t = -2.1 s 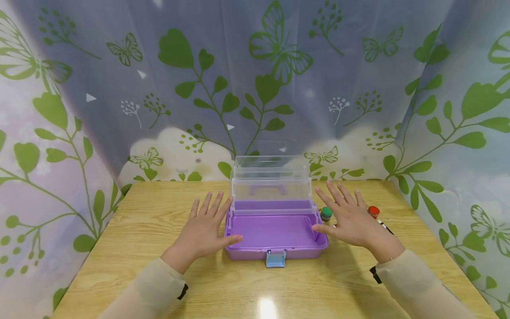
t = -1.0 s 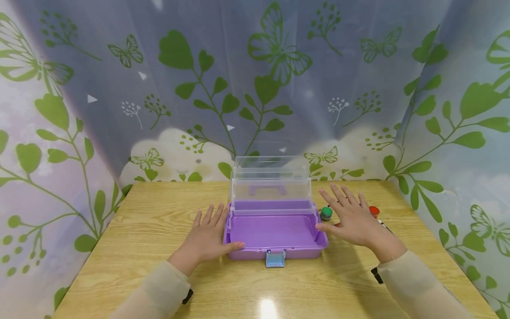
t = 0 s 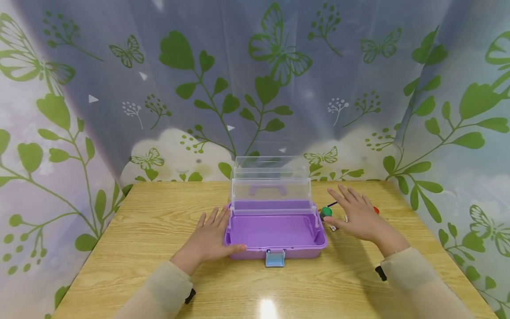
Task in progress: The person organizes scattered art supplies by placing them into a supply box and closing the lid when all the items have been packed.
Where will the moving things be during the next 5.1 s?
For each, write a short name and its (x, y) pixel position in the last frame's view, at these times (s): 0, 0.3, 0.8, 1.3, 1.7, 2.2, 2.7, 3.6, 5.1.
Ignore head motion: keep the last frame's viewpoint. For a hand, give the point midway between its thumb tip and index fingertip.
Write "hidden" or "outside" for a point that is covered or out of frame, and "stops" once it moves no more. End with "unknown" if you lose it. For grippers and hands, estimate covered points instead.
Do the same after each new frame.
right hand: (323, 201) (325, 199) (330, 190) (332, 189) (329, 191) (328, 196) (324, 200) (327, 205) (322, 206)

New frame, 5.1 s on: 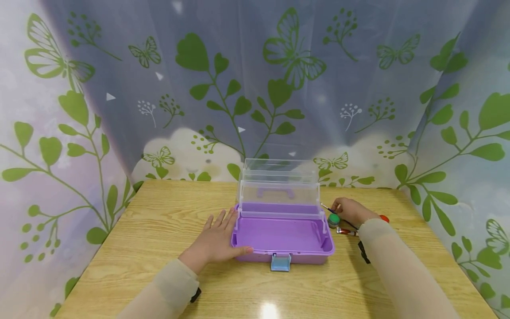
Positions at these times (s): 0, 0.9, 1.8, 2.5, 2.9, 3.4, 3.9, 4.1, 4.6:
blue paintbrush: (340, 218) (346, 209) (349, 202) (331, 207) (315, 211) (300, 222) (288, 235) (287, 240) (286, 243)
right hand: (330, 211) (336, 201) (339, 195) (323, 201) (311, 207) (297, 219) (286, 232) (287, 237) (284, 238)

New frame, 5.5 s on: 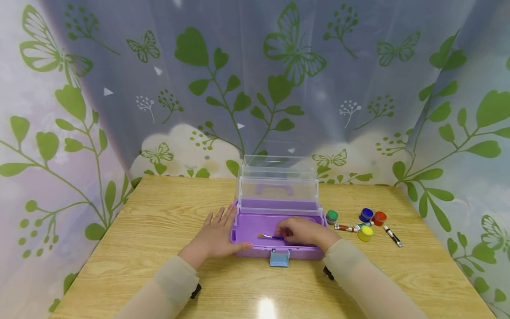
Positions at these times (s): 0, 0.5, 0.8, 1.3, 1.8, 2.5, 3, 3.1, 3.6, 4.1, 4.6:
right hand: (281, 235) (280, 234) (281, 233) (282, 231) (287, 227) (302, 220) (324, 216) (327, 215) (350, 210) (368, 209) (378, 213)

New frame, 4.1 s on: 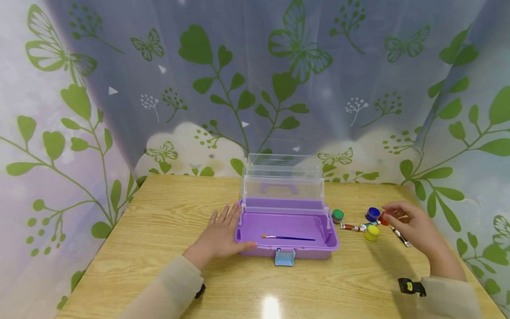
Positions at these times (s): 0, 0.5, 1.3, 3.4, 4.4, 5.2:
black paint tube: (401, 237) (401, 237) (401, 237) (401, 238) (401, 224) (381, 215)
right hand: (375, 209) (385, 213) (390, 221) (389, 230) (388, 215) (370, 210)

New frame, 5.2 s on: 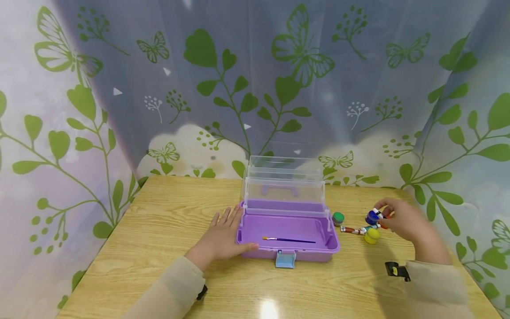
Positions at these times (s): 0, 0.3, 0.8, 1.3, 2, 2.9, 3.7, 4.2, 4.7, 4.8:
black paint tube: (382, 217) (372, 214) (357, 209) (348, 205) (324, 199) (305, 203) (305, 208) stops
right hand: (371, 213) (361, 211) (347, 207) (338, 201) (316, 197) (300, 202) (301, 204) (303, 202) (308, 202) (310, 202)

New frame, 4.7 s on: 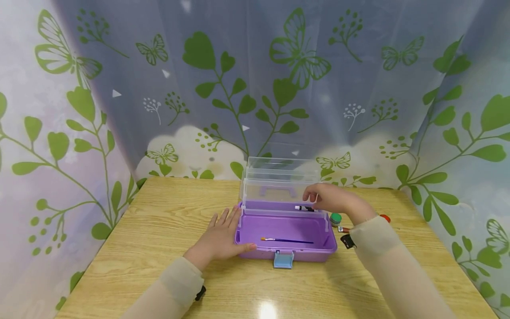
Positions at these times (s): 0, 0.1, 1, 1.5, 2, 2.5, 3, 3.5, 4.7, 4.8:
right hand: (306, 202) (307, 202) (327, 203) (344, 207) (356, 211) (361, 214) (360, 217) (361, 220) (362, 225) (363, 225)

